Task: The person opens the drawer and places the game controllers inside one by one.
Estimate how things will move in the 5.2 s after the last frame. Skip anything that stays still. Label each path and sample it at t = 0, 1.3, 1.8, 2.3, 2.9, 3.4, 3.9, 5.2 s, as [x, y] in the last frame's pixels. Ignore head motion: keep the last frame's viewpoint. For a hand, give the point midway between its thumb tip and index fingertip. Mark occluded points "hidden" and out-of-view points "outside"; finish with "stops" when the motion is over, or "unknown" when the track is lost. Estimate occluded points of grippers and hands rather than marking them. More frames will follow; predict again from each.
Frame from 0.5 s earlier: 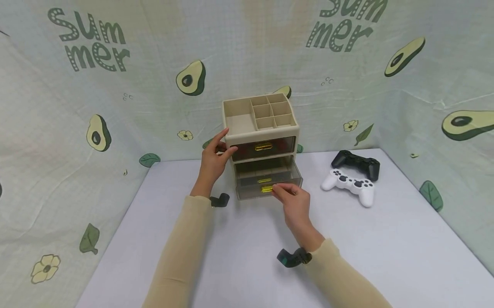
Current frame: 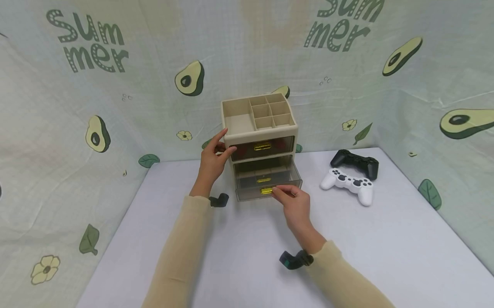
white game controller: [348, 183] [348, 183] [348, 183] [348, 183] [348, 183] [335, 177] stops
right hand: [275, 190] [311, 186] [326, 179] [328, 181] [336, 178] [341, 178] stops

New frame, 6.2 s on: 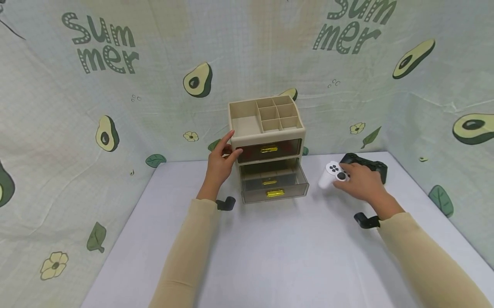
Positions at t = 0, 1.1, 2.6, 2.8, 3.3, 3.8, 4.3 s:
white game controller: [337, 174] [333, 165] [295, 160] [291, 160] [282, 163] [275, 166] [268, 168]
right hand: [342, 174] [329, 159] [295, 157] [290, 158] [281, 160] [273, 164] [268, 167]

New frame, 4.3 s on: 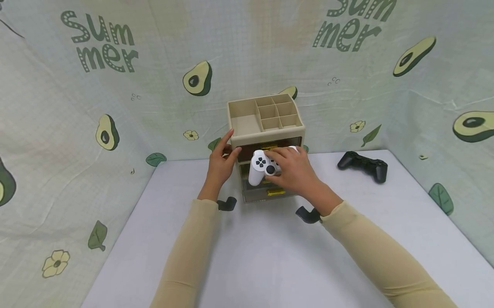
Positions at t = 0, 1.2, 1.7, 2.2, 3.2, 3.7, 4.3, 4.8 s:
white game controller: [267, 166] [264, 174] [264, 176] [263, 179] [268, 178] [270, 178] [274, 176] [274, 176]
right hand: [267, 166] [265, 174] [265, 178] [264, 180] [271, 173] [283, 172] [293, 181] [293, 189]

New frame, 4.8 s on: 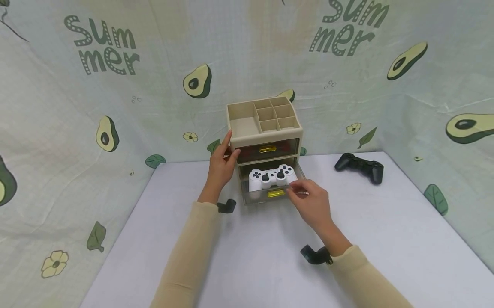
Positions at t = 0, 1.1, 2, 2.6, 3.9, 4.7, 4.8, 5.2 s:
translucent drawer with gold handle: [274, 188] [273, 189] [272, 180] [270, 175] [267, 167] stops
right hand: [291, 189] [282, 192] [280, 182] [277, 174] [273, 164] [274, 165] [274, 165] [277, 169]

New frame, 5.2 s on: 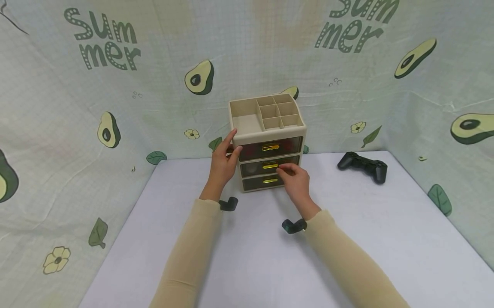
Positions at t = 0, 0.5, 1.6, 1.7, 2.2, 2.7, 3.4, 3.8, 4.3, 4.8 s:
translucent drawer with gold handle: [270, 181] [270, 181] [270, 181] [270, 181] [270, 181] [270, 182] [271, 183] [271, 186] [272, 188] [273, 191]
right hand: [280, 168] [282, 176] [278, 179] [277, 178] [276, 178] [276, 178] [277, 183] [279, 186] [280, 191] [281, 194]

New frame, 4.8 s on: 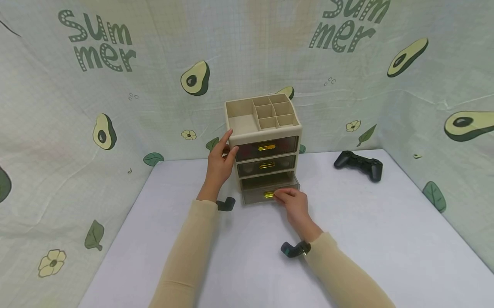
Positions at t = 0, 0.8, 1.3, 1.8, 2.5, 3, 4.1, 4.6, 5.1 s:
right hand: [278, 194] [280, 200] [281, 203] [282, 203] [298, 201] [318, 189] [339, 170] [347, 163] [354, 159]

